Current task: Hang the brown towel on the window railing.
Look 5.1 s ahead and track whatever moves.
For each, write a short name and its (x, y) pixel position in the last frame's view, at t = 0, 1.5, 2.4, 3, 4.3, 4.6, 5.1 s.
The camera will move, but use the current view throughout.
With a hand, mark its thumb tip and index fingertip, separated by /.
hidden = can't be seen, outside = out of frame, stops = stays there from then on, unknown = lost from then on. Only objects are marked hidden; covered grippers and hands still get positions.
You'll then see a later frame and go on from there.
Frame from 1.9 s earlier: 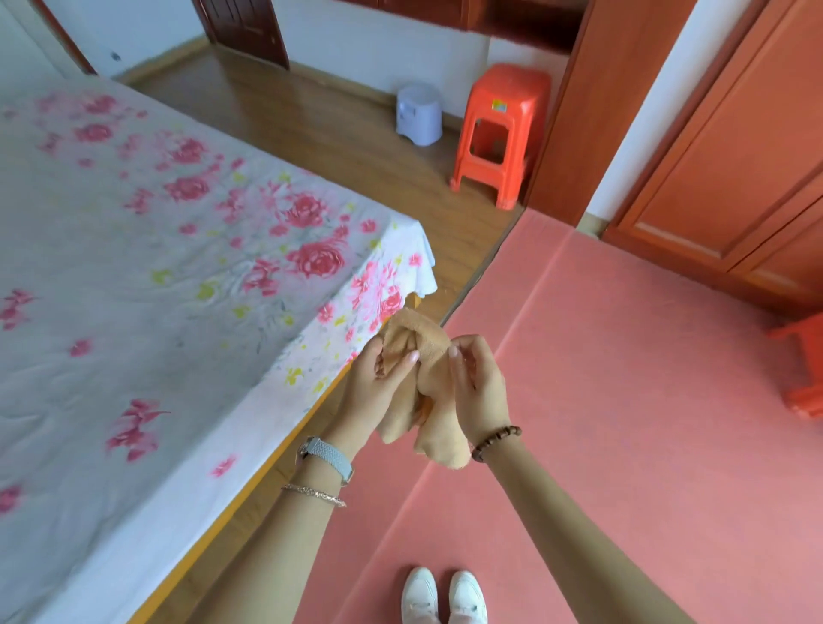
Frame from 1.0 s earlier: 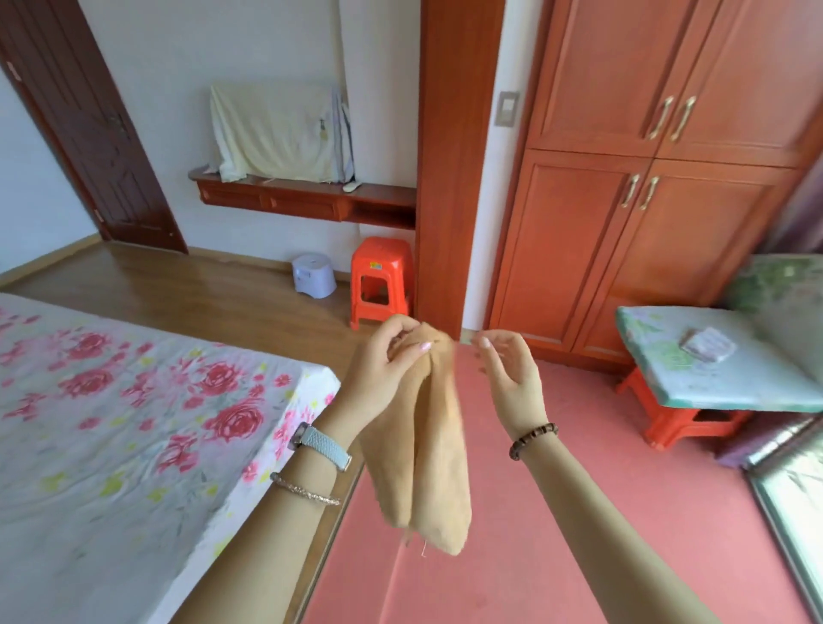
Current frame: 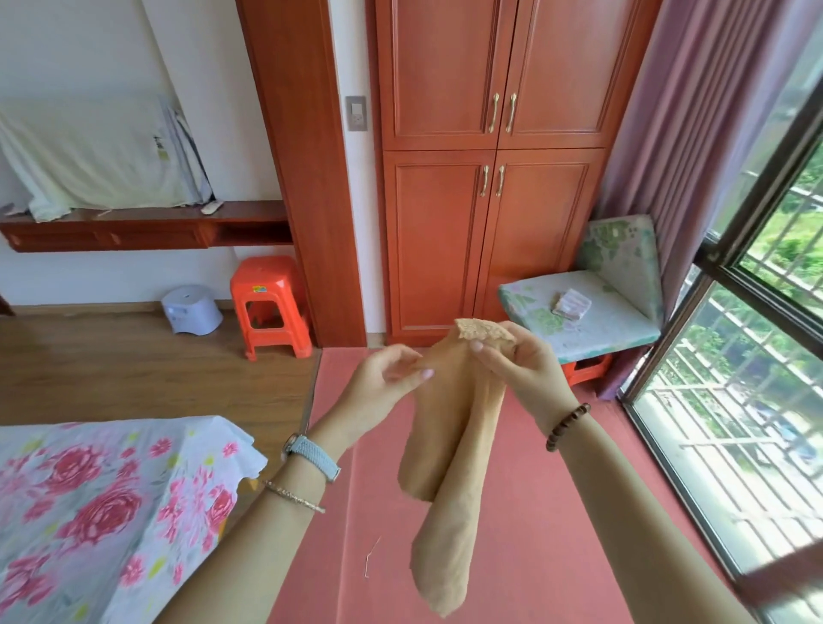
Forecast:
brown towel: (457, 444) (713, 390) (712, 337) (773, 329) outside outside outside
left hand: (433, 371)/(429, 367) (659, 316)/(652, 317) (717, 222)/(716, 226) (757, 218)/(766, 215) outside outside outside
right hand: (469, 345)/(473, 347) outside outside outside outside outside outside

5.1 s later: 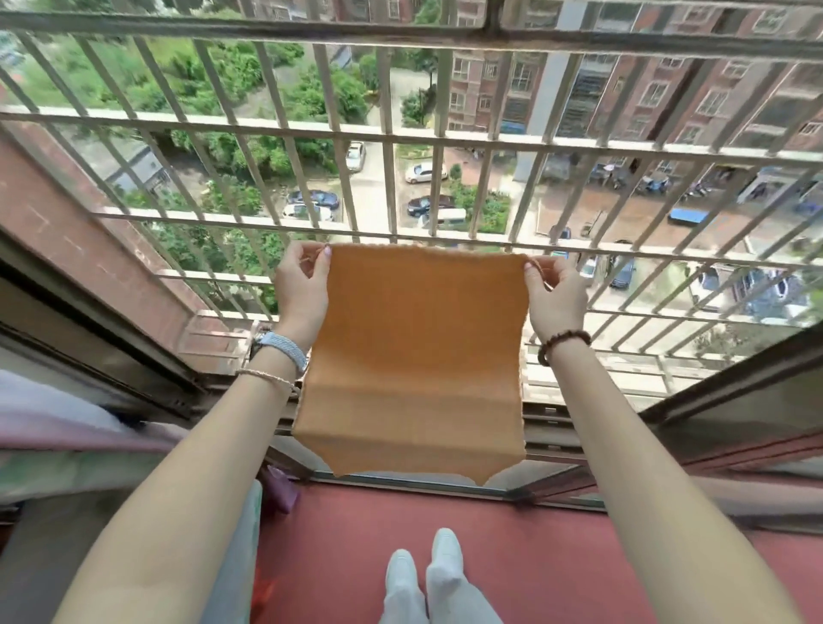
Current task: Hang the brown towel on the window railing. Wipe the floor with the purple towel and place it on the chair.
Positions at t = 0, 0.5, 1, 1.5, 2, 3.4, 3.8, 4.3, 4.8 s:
brown towel: (417, 360) (414, 400) (406, 422) stops
left hand: (324, 251)/(325, 254) (332, 320)/(336, 317) (312, 352)/(321, 345) (222, 426)/(252, 408) outside outside outside outside outside
right hand: (530, 265)/(529, 264) (497, 336)/(495, 332) (490, 365)/(486, 361) (509, 408)/(477, 397) (553, 606)/(499, 563) outside outside outside outside

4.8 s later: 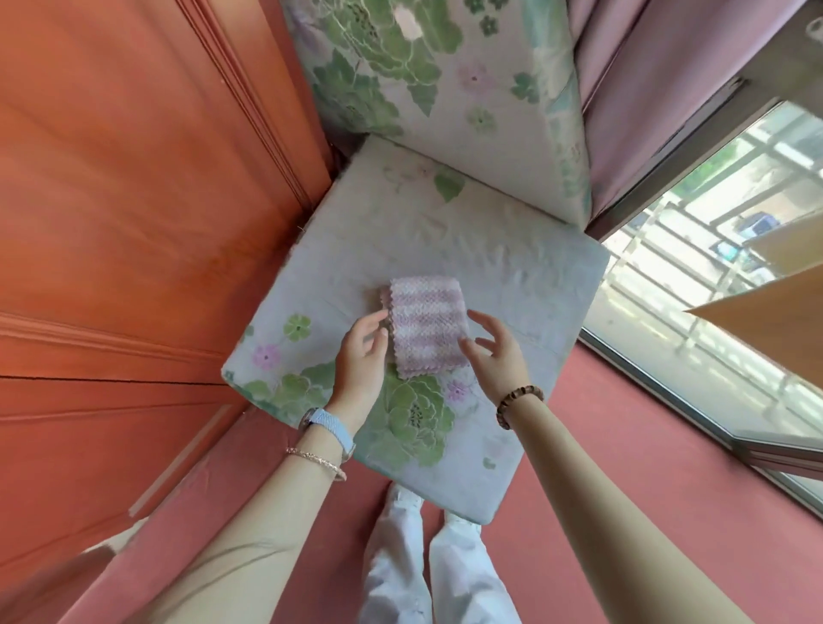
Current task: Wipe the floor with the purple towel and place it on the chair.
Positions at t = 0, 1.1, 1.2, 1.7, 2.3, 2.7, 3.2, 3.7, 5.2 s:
purple and white striped towel: (427, 325) (524, 336) (563, 357) outside outside outside outside outside outside
left hand: (382, 331)/(388, 313) (488, 332)/(513, 296) (537, 355)/(569, 318) outside outside outside outside outside outside
right hand: (460, 334)/(468, 312) (549, 398)/(559, 347) (581, 423)/(597, 374) outside outside outside outside outside outside

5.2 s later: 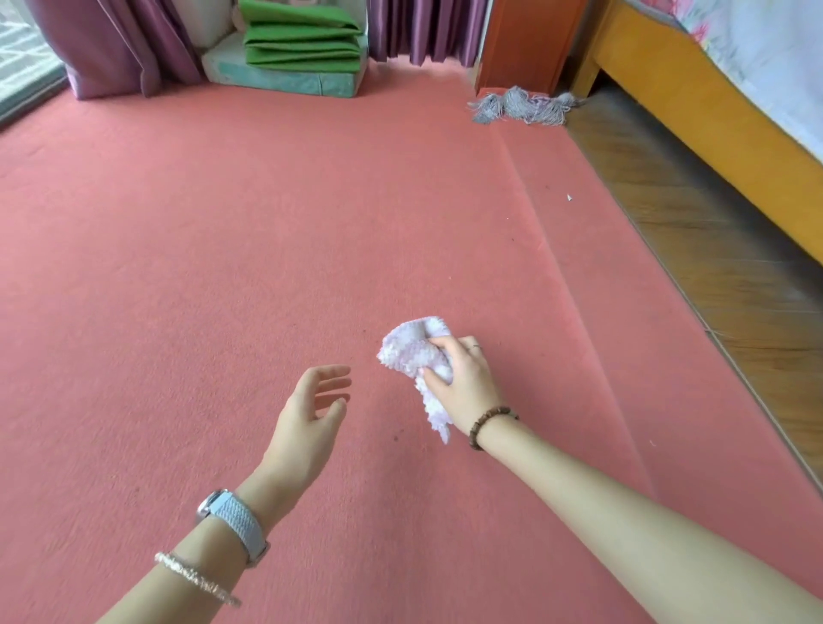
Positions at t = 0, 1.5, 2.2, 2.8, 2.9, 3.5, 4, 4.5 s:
purple and white striped towel: (422, 360) (360, 413) (470, 408) (465, 454) (429, 482) (359, 533) (464, 479) (547, 512)
left hand: (330, 400)/(346, 372) (350, 396)/(336, 386) (401, 411)/(406, 401) (328, 431)/(338, 421) (284, 448)/(294, 435) (252, 469)/(262, 457) (279, 471)/(289, 460) (336, 466)/(345, 455)
right hand: (415, 368)/(419, 343) (357, 418)/(358, 393) (489, 420)/(484, 391) (474, 473)/(467, 444) (434, 498)/(427, 468) (369, 558)/(361, 510) (466, 486)/(474, 482) (592, 546)/(558, 485)

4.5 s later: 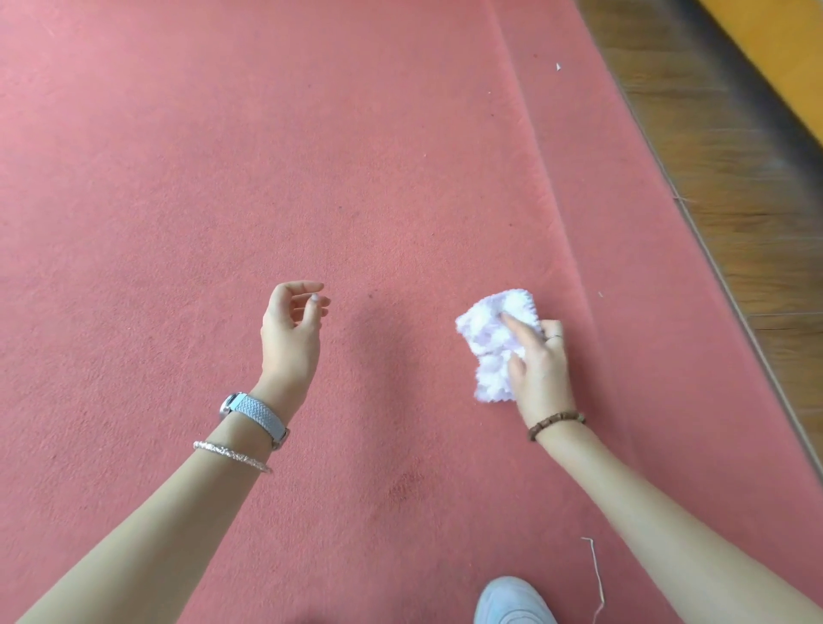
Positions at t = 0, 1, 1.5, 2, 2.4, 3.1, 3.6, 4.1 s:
purple and white striped towel: (498, 341) (484, 419) (535, 420) (138, 584) (210, 505) (391, 350) (387, 388) (396, 394)
left hand: (311, 298)/(318, 290) (299, 348)/(313, 337) (264, 359)/(276, 346) (46, 439)/(51, 422) (58, 461)/(62, 444) (242, 368)/(251, 354) (334, 377)/(329, 355) (367, 360)/(359, 354)
right hand: (532, 364)/(508, 320) (474, 425)/(493, 427) (546, 447)/(527, 399) (195, 567)/(155, 567) (246, 488)/(223, 485) (404, 359)/(396, 318) (414, 380)/(399, 354) (399, 358)/(390, 334)

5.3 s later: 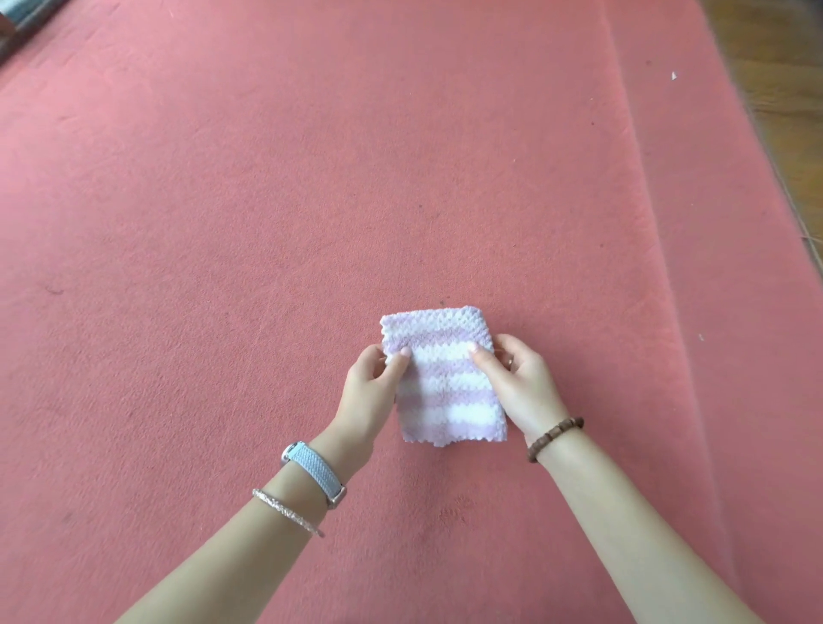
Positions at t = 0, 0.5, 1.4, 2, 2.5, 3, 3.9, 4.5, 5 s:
purple and white striped towel: (444, 374) (438, 337) hidden hidden hidden hidden hidden hidden hidden
left hand: (409, 344)/(408, 363) (390, 319)/(395, 319) unknown
right hand: (470, 346)/(467, 343) (470, 309)/(463, 306) unknown

